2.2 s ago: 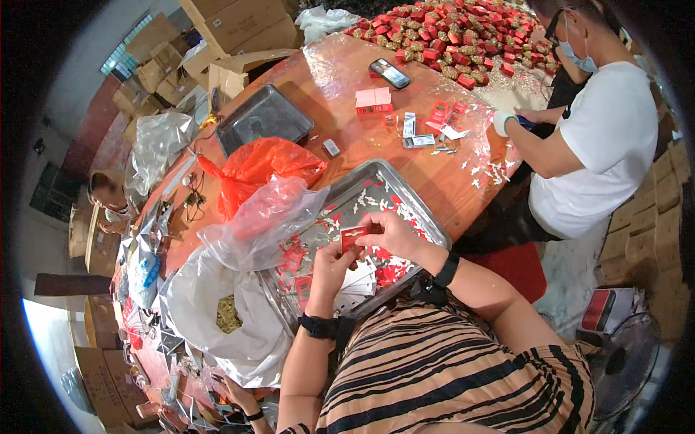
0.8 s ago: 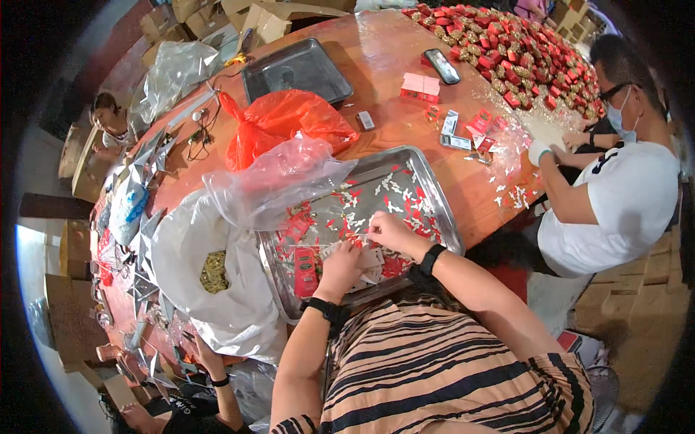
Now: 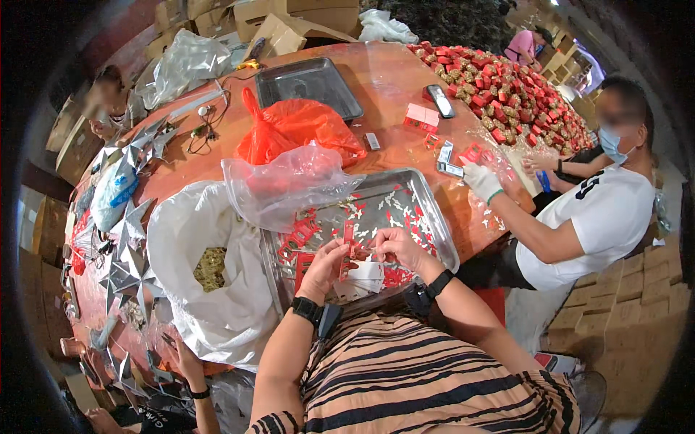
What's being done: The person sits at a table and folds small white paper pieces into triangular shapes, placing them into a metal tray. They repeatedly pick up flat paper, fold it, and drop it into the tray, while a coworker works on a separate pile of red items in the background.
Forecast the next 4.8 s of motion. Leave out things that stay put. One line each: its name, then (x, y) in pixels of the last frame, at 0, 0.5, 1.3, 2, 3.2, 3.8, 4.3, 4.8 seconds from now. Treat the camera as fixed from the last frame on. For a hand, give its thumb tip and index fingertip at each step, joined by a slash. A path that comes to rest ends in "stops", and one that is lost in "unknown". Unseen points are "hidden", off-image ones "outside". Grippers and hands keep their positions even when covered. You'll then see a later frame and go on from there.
red and white paper tag: (349, 235) (343, 238) (346, 248) (357, 247) (363, 257) (368, 257) (367, 245) (377, 234)
left hand: (346, 244)/(352, 244) (341, 247)/(347, 246) (348, 263)/(343, 253) (357, 268)/(342, 249) (362, 272)/(352, 251) (364, 272)/(356, 252) (369, 260)/(364, 245) (377, 256)/(368, 237)
right hand: (378, 247)/(379, 250) (366, 245)/(364, 243) (373, 240)/(369, 237) (373, 236)/(364, 226) (382, 238)/(367, 224) (390, 230)/(373, 215) (389, 248)/(372, 236) (384, 255)/(376, 248)

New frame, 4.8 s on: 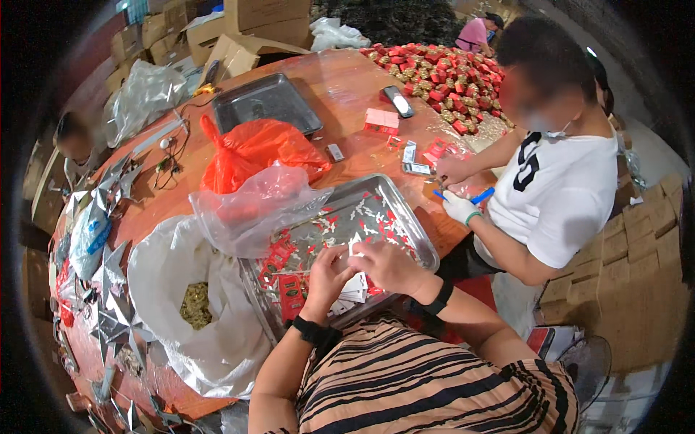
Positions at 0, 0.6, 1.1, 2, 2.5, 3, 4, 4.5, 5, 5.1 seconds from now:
red and white paper tag: (354, 246) (368, 240) (370, 243) (377, 242) (428, 198) (418, 195) stops
red and white paper tag: hidden hidden hidden hidden hidden (324, 264) (325, 259) (327, 254) (339, 245) (342, 243)
left hand: (358, 267)/(346, 249) (366, 261)/(349, 244) (356, 255)/(350, 239) (360, 257)/(355, 255) (335, 285)/(326, 266) (320, 276)/(314, 269) (326, 268)/(331, 276) (330, 255)/(331, 248) (330, 249)/(339, 241) (339, 255)/(341, 254)
right hand: (364, 266)/(356, 260) (378, 264)/(377, 258) (380, 240)/(383, 237) (367, 256)/(364, 253) (424, 207)/(427, 207) (346, 240)/(347, 240) (335, 249)/(330, 244) (341, 270)/(331, 249) (354, 245)/(349, 240) (356, 241)/(352, 238)

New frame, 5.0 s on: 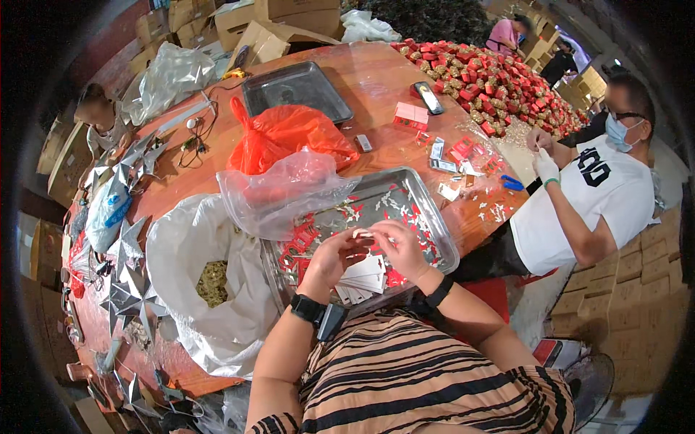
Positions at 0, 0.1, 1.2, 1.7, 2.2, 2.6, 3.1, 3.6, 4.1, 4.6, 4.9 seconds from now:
red and white paper tag: (363, 233) (366, 232) (434, 175) stops
red and white paper tag: hidden hidden (362, 271) (339, 256) (349, 254) (345, 244) (350, 241) (358, 249) (360, 252) (358, 235) (350, 238)
left hand: (353, 238)/(363, 230) (361, 244)/(364, 243) (351, 281)/(354, 266) (341, 279)/(332, 266) (342, 277)/(330, 256) (340, 271)/(328, 252) (347, 266)/(332, 247) (354, 272)/(341, 254) (353, 276)/(343, 255) (346, 254)/(349, 239) (340, 254)/(348, 242)
right hand: (378, 235)/(373, 229) (380, 231)/(376, 228) (359, 230)/(361, 222) (357, 222)/(358, 224) (358, 233)/(358, 237) (366, 240)/(366, 237) (373, 240)/(375, 240) (377, 230)/(380, 232) (375, 236)/(376, 237) (365, 243)/(362, 245) (366, 241)/(369, 244)

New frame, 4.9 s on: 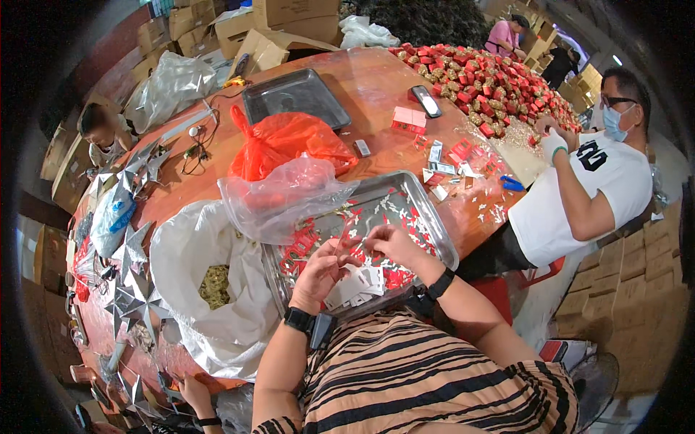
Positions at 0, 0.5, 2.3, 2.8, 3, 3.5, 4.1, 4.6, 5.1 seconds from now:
red and white paper tag: (347, 241) (345, 228) (347, 247) (362, 241) (368, 242) (370, 249) (373, 240) (367, 247) (375, 240)
left hand: (337, 256)/(346, 245) (334, 252)/(348, 233) (345, 268)/(334, 246) (350, 255)/(348, 244) (354, 255)/(352, 245) (359, 256)/(361, 247) (362, 249)/(361, 245) (352, 242)/(352, 245) (364, 250)/(361, 253)
right hand: (365, 244)/(368, 247) (370, 247)/(370, 249) (369, 244)/(363, 226) (372, 244)/(371, 218) (375, 241)/(373, 217) (380, 235)/(365, 216) (380, 236)/(382, 222) (374, 266)/(364, 239) (374, 253)/(368, 247)

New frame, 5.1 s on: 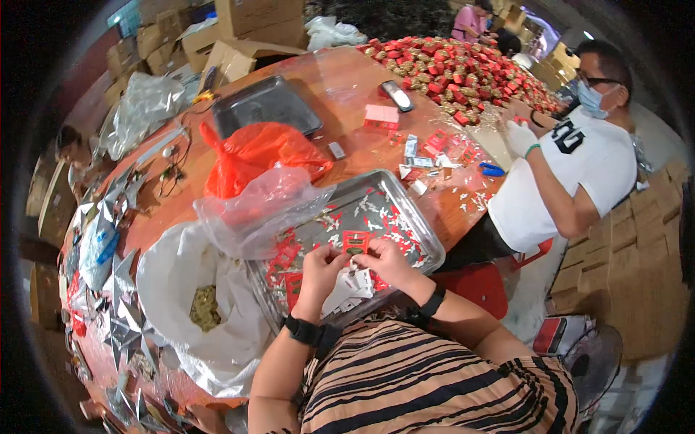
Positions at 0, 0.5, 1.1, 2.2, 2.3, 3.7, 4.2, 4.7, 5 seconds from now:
red and white paper tag: (356, 243) (430, 202) hidden hidden hidden hidden hidden hidden hidden
red and white paper tag: hidden hidden hidden hidden hidden (323, 254) (341, 246) (339, 262) (330, 248)
left hand: (346, 255)/(343, 258) (384, 323)/(394, 312) (449, 393)/(477, 370) (334, 252)/(334, 252) (333, 251)/(335, 251) (321, 256)/(324, 243) (328, 247)/(329, 237) (329, 257)/(326, 245) (330, 249)/(329, 236)
right hand: (356, 256)/(349, 251) (429, 206)/(428, 207) (323, 229)/(315, 218) (347, 248)/(339, 242) (347, 249)/(340, 243) (388, 208)/(389, 208) (373, 252)/(371, 249) (366, 266)/(362, 262) (362, 263)/(358, 258)

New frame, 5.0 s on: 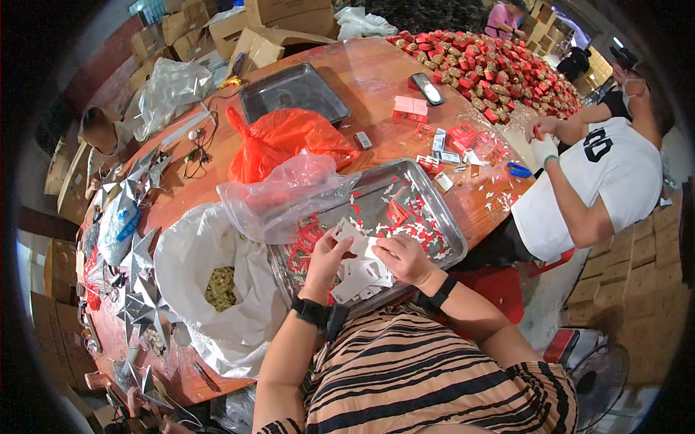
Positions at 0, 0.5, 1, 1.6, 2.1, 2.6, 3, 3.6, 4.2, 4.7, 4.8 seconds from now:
red and white paper tag: (352, 238) (364, 235) (460, 176) stops
small stack of red cards: (396, 212) (396, 212) (396, 212) (398, 211) (398, 211) (397, 207) (375, 230) (376, 230) (362, 250) stops
left hand: (351, 239)/(352, 226) (364, 247)/(368, 244) (348, 242)/(348, 236) (335, 249)/(330, 244) (340, 243)/(332, 240) (336, 243)/(333, 243) (330, 247)/(327, 249) (332, 247)/(330, 251) (341, 239)/(342, 243) (346, 250)/(359, 230) (347, 255)/(357, 231)
right hand: (383, 256)/(379, 250) (379, 237)/(380, 231) (453, 180)/(461, 176) (403, 204)/(400, 208) (401, 206)/(401, 211) (395, 207)/(401, 210) (381, 246)/(385, 241) (382, 228)/(387, 233) (373, 247)/(376, 246) (369, 243)/(364, 243) (369, 243)/(366, 244)

